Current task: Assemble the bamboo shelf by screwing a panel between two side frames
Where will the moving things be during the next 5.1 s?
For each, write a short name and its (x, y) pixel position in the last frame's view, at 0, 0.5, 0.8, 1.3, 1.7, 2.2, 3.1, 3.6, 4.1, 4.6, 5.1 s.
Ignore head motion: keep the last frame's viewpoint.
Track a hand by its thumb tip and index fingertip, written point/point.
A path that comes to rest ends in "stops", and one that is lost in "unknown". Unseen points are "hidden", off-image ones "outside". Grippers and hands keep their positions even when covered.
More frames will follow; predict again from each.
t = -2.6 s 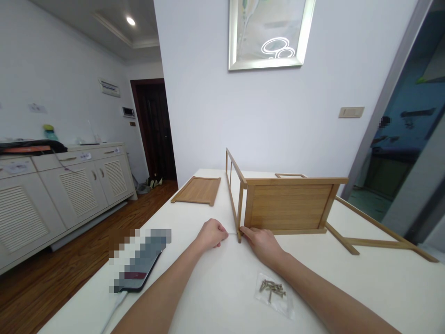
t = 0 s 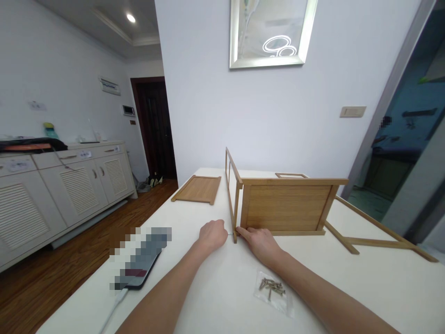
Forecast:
small metal hex key: (230, 234) (219, 226) (225, 237) (226, 228) (227, 233) stops

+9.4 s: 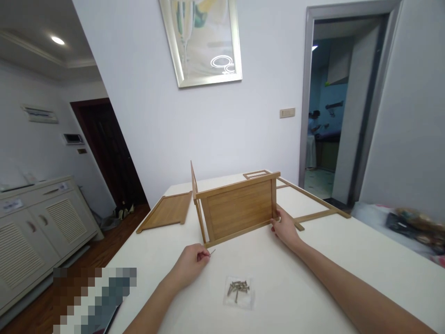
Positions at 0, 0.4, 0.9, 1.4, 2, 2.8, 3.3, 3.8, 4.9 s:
small metal hex key: (212, 252) (204, 258) (201, 258) (201, 253) (211, 262) (237, 270) (239, 264) stops
bamboo shelf panel: (240, 209) (237, 212) (232, 215) stops
bamboo ladder-like side frame: (197, 199) (192, 198) (191, 196) (191, 195) (188, 193) (188, 193) (188, 193) (189, 192) (190, 190)
left hand: (207, 256)/(210, 259) (199, 261)/(201, 263) (193, 263)/(196, 265) (193, 257)/(194, 260) (204, 266)/(203, 269) (227, 266)/(230, 270) (208, 240)/(206, 249) (193, 232)/(196, 234) (194, 238)/(193, 231)
right hand: (272, 218)/(273, 209) (272, 220)/(272, 218) (271, 225)/(271, 221) (271, 226)/(270, 224) (267, 214)/(275, 214) (241, 265)/(238, 268) (246, 261)/(248, 270) (270, 212)/(274, 205) (267, 219)/(269, 221)

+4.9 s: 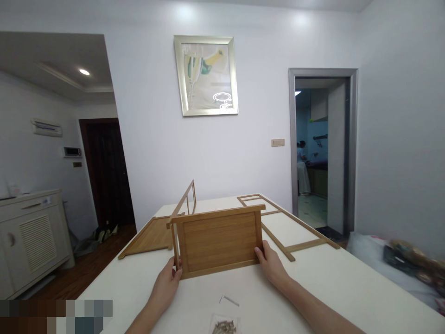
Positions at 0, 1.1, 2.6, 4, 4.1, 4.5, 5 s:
bamboo shelf panel: (219, 241) (211, 244) stops
bamboo ladder-like side frame: (280, 225) (280, 225) (275, 232) (272, 220) (270, 218) (259, 215) (249, 211)
left hand: (181, 266)/(181, 258) (177, 268)/(176, 260) (277, 298)/(281, 290) (281, 270)/(284, 258) (279, 268)/(282, 257) (273, 264)/(273, 249) (272, 271)/(262, 242)
right hand: (257, 247)/(260, 249) (288, 237)/(285, 233) (329, 263)/(325, 255) (284, 264)/(283, 261) (280, 261)/(278, 260) (270, 252)/(267, 252) (262, 242)/(259, 242)

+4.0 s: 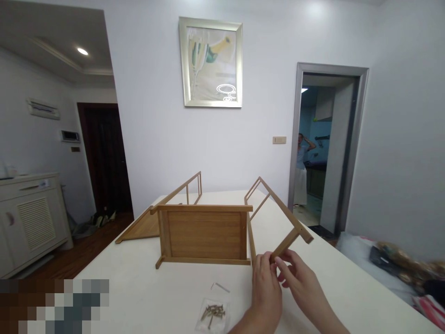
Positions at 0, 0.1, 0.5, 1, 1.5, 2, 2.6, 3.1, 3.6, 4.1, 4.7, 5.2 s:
bamboo shelf panel: (204, 235) (204, 235) (204, 235) (204, 235) (204, 235) (204, 235) (198, 236) (199, 235) (200, 240) (206, 237) (197, 238) (194, 234)
bamboo ladder-like side frame: (181, 199) (181, 199) (181, 199) (181, 199) (181, 199) (181, 199) (174, 196) (178, 196) (194, 194) (209, 191) (214, 194) (215, 193)
bamboo ladder-like side frame: (267, 215) (265, 214) (255, 210) (246, 205) (245, 207) (244, 203) (243, 201) (244, 200) (242, 214) (245, 221) (237, 218) (236, 209)
left hand: (271, 262)/(275, 252) (269, 261)/(273, 251) (264, 256)/(265, 243) (262, 263)/(256, 235) (261, 266)/(254, 243) (249, 258)/(248, 243) (232, 223)/(223, 206) (230, 202)/(226, 208) (223, 204)/(220, 214) (217, 201)/(213, 213) (200, 200)/(195, 209) (197, 198)/(199, 205)
right hand: (275, 257)/(274, 255) (271, 254)/(270, 253) (262, 245)/(259, 245) (255, 236)/(252, 236) (253, 241)/(250, 241) (243, 247)/(242, 249) (239, 254)/(242, 253) (240, 252)/(243, 253) (245, 270)/(239, 262) (240, 270)/(238, 266) (227, 265)/(228, 262) (213, 252)/(215, 249)

